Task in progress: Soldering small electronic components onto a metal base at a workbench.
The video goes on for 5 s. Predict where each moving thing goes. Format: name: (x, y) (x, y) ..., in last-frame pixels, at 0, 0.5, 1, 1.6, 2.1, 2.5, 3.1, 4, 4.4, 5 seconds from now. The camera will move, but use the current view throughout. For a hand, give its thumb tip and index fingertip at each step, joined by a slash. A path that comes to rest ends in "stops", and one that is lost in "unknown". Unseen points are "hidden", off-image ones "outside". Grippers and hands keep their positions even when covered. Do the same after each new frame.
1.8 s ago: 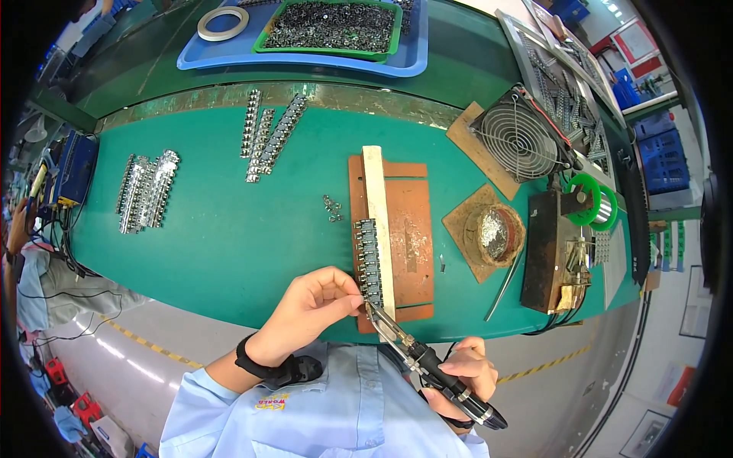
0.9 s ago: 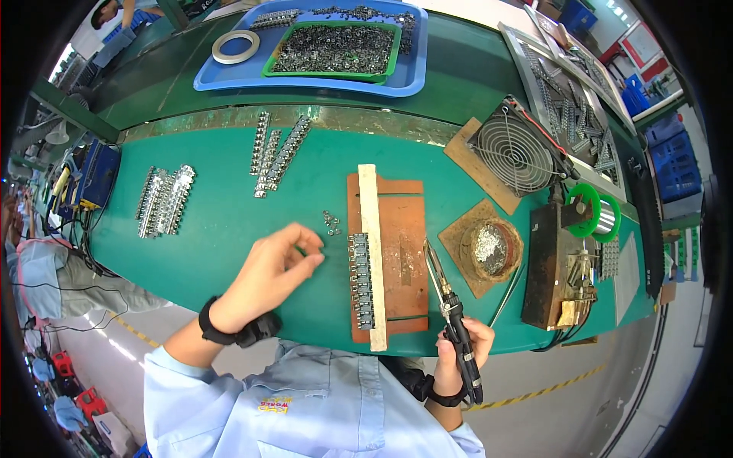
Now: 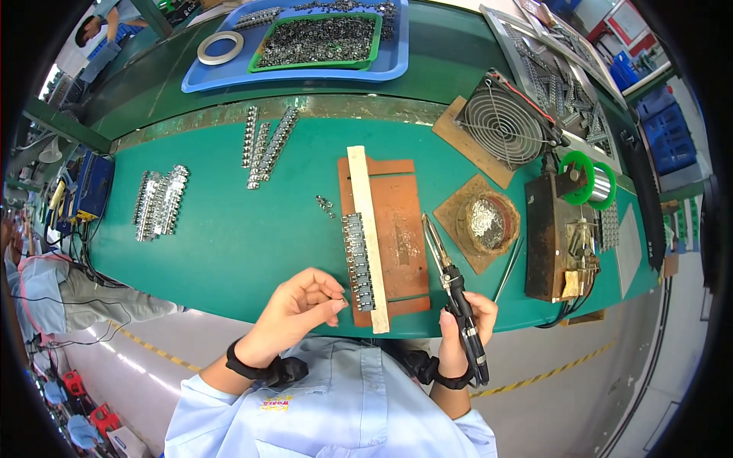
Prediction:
black soldering iron: (456, 292) (454, 295) (453, 294) (458, 300) (452, 342) (453, 279) stops
left hand: (340, 304)/(339, 296) (351, 301)/(343, 289) (351, 302)/(343, 288) (352, 304)/(347, 298) (351, 304)/(348, 295) (338, 303)/(333, 296) (319, 377)/(327, 370) (340, 362)/(359, 351) (348, 364)/(362, 355) (357, 366)/(364, 361)
right hand: (439, 313)/(466, 297) (437, 313)/(465, 296) (436, 313)/(465, 297) (444, 322)/(470, 303) (437, 371)/(468, 347) (435, 305)/(467, 281) (433, 306)/(462, 280) (435, 298)/(464, 275) stops

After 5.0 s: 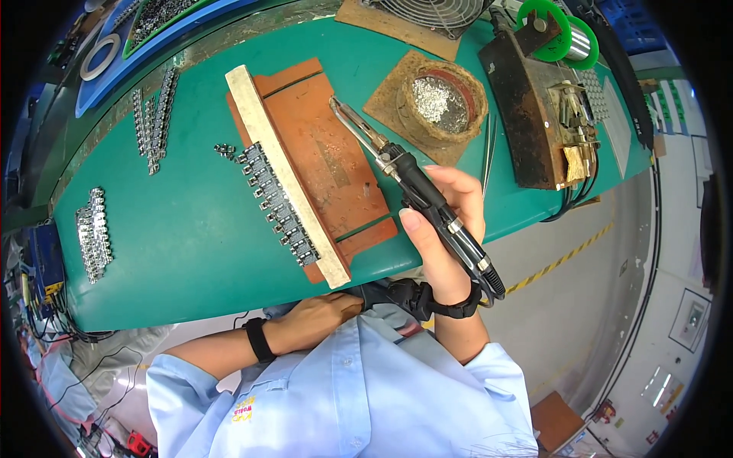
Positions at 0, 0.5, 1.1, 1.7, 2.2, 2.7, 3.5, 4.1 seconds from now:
tiny electronic component: hidden hidden hidden hidden hidden (208, 164) (296, 258) (299, 258)
left hand: (349, 318)/(355, 310) (343, 302)/(347, 298) (292, 277)/(302, 257) (254, 344)/(255, 330) (201, 180)/(199, 162) (205, 177)/(203, 163) (287, 261)/(277, 241) (291, 261)/(279, 234)

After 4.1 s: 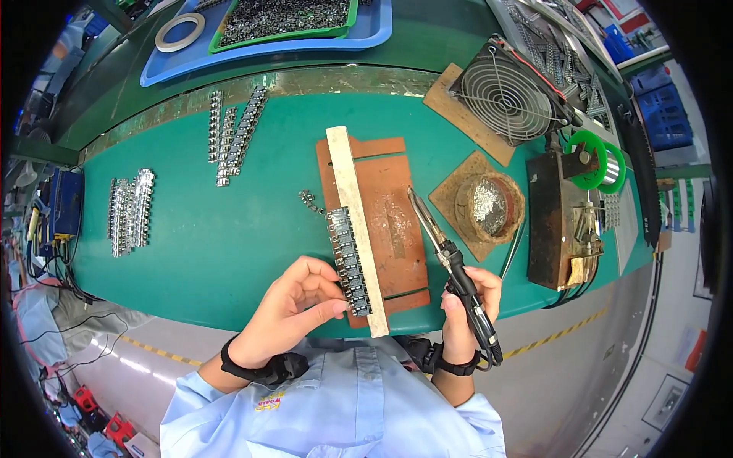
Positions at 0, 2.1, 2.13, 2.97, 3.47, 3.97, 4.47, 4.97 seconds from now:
black soldering iron: (457, 273) (453, 273) (453, 273) (439, 366) (437, 367) (434, 368) (425, 366) (459, 352)
left hand: (341, 307)/(334, 281) (339, 304)/(333, 282) (340, 304)/(333, 284) (346, 307)/(349, 309) stops
right hand: (441, 296)/(466, 271) (438, 298)/(465, 273) (438, 298)/(466, 273) (424, 395)/(459, 372) (423, 394)/(454, 372) (421, 391)/(452, 372) (415, 390)/(441, 370) unknown

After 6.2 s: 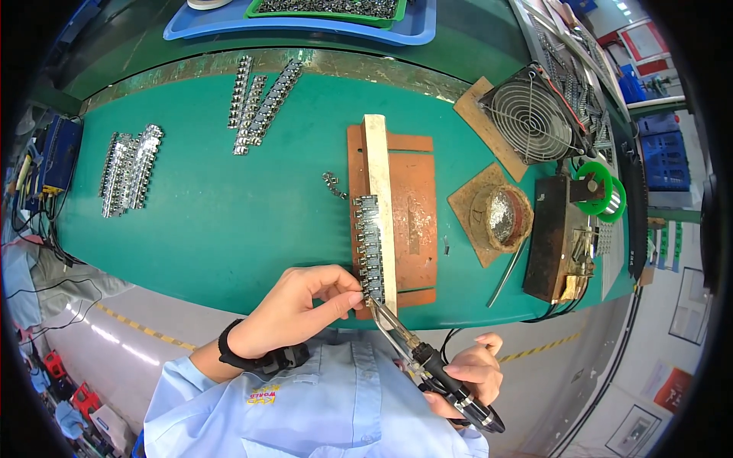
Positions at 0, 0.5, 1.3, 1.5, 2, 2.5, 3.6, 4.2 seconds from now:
black soldering iron: (433, 366) (431, 366) (470, 343) (478, 335) (476, 341) (468, 343) (453, 356) (445, 361)
left hand: (356, 297)/(359, 299) (356, 296)/(359, 297) (301, 215)/(303, 195) (313, 196)/(318, 177) (301, 212)/(300, 198) (292, 237)/(294, 229) (331, 314)/(339, 307) (349, 302)/(346, 290)
right hand: (419, 387)/(451, 369) (418, 387)/(447, 369) (451, 372)/(496, 351) (458, 368)/(503, 349) (457, 371)/(500, 352) (446, 373)/(489, 353) (432, 385)/(472, 364) (427, 388)/(464, 369)

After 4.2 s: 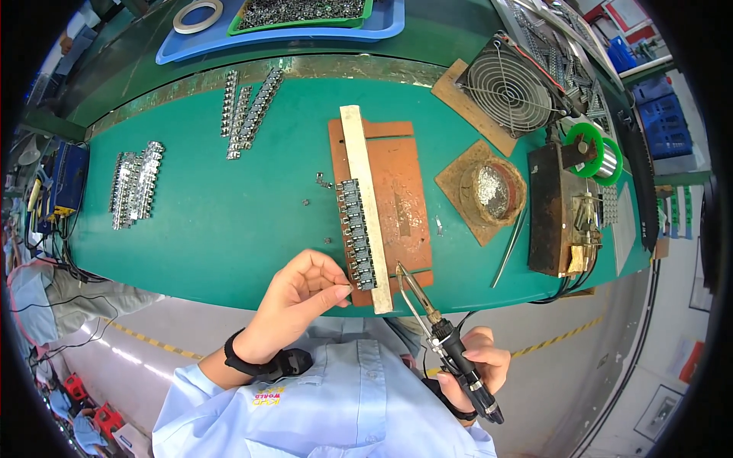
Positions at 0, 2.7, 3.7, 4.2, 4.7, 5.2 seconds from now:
black soldering iron: (449, 346) (428, 357) (471, 334) (431, 351) (455, 336) (471, 267)
right hand: (432, 376)/(470, 352) (418, 383)/(447, 362) (456, 354)/(493, 331) (420, 376)/(447, 353) (435, 365)/(465, 340) (449, 279)/(482, 264)

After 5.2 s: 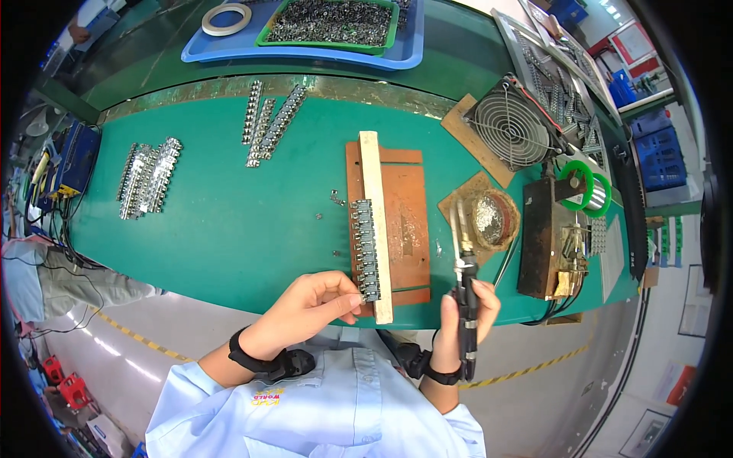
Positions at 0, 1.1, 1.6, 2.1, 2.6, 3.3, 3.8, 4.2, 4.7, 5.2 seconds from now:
black soldering iron: (466, 286) (443, 285) (426, 285) (433, 287) (432, 286) (433, 285) (431, 287) (434, 291) stops
circuit board strip with components: (365, 251) (368, 249) (380, 250) (383, 246) (386, 238) (379, 241) (379, 239) (362, 240) (182, 178) (174, 171)
left hand: (358, 297)/(360, 305) (360, 303)/(357, 295) (374, 305)/(374, 291) (380, 304)/(375, 288) (385, 287)/(376, 271) (376, 292)/(368, 277) (377, 291)/(370, 274) (352, 287)/(344, 269) (163, 220)/(159, 206) (185, 209)/(185, 190)
right hand: (445, 297)/(477, 284) (419, 303)/(444, 288) (394, 313)/(415, 297) (404, 311)/(423, 296) (404, 308)/(424, 294) (407, 308)/(424, 293) (407, 309)/(425, 295) (412, 312)/(429, 295) (416, 307)/(432, 292) (418, 307)/(433, 292)

